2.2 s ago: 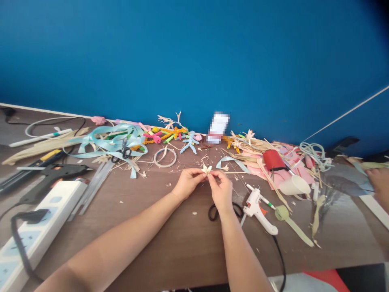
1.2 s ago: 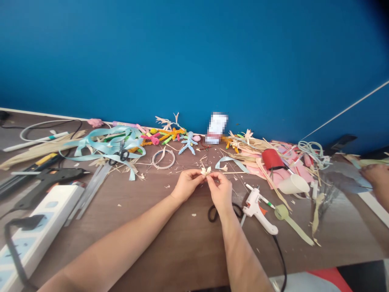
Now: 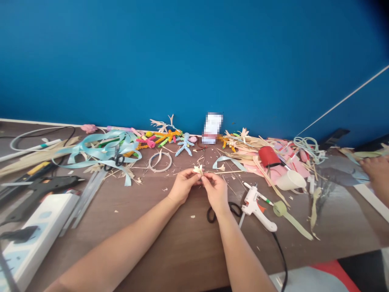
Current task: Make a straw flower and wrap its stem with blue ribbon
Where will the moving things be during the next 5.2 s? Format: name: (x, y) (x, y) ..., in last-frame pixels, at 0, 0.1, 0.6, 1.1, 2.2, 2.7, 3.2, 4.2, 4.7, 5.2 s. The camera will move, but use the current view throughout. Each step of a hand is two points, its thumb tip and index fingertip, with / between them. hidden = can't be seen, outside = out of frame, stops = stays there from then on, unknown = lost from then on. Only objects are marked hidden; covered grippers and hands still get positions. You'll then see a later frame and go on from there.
right hand: (204, 177)/(201, 175) (204, 177)/(201, 175) (204, 177)/(203, 180) (204, 178)/(203, 180) (269, 203)/(264, 200) (264, 201)/(261, 201) (269, 200)/(264, 203) (212, 179)/(213, 181) (204, 175)/(204, 179) (219, 175)/(215, 178)

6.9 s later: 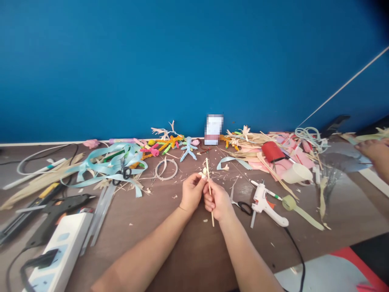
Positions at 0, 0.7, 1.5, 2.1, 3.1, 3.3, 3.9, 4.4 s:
thin straw stick: (210, 191) (235, 181) (230, 163) stops
right hand: (208, 178)/(206, 191) (232, 171)/(227, 176) (211, 179)/(210, 180) (214, 180)/(212, 179) (214, 180)/(212, 178) (214, 179)/(212, 178) (212, 181)/(211, 179) (210, 182)/(208, 181)

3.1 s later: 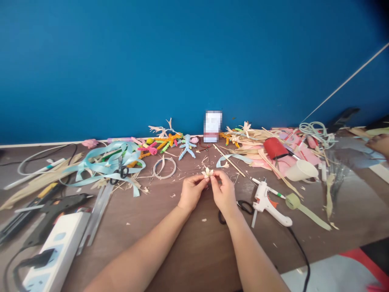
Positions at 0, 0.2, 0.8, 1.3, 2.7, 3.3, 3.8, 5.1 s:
right hand: (213, 177)/(211, 176) (213, 177)/(211, 176) (211, 179)/(209, 177) (209, 180)/(207, 179) (212, 185)/(213, 186) (213, 181)/(213, 180) (218, 182)/(210, 174) (214, 177)/(213, 180)

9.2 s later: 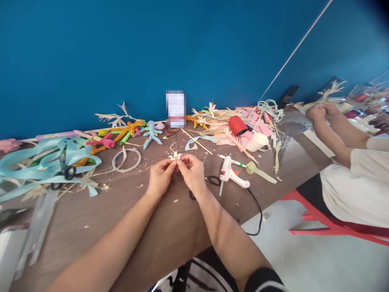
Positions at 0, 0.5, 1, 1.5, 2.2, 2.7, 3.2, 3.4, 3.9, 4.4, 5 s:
white hot glue gun: (229, 172) (229, 172) (229, 172) (229, 172) (234, 167) (199, 175) (194, 171) (194, 170) (193, 171) stops
right hand: (178, 161)/(178, 161) (179, 160)/(180, 161) (179, 159)/(181, 161) (194, 163)/(197, 154) (238, 177)/(237, 167) (196, 184)/(197, 183) (193, 179)/(195, 180) (192, 178)/(196, 179) (190, 180)/(198, 181) stops

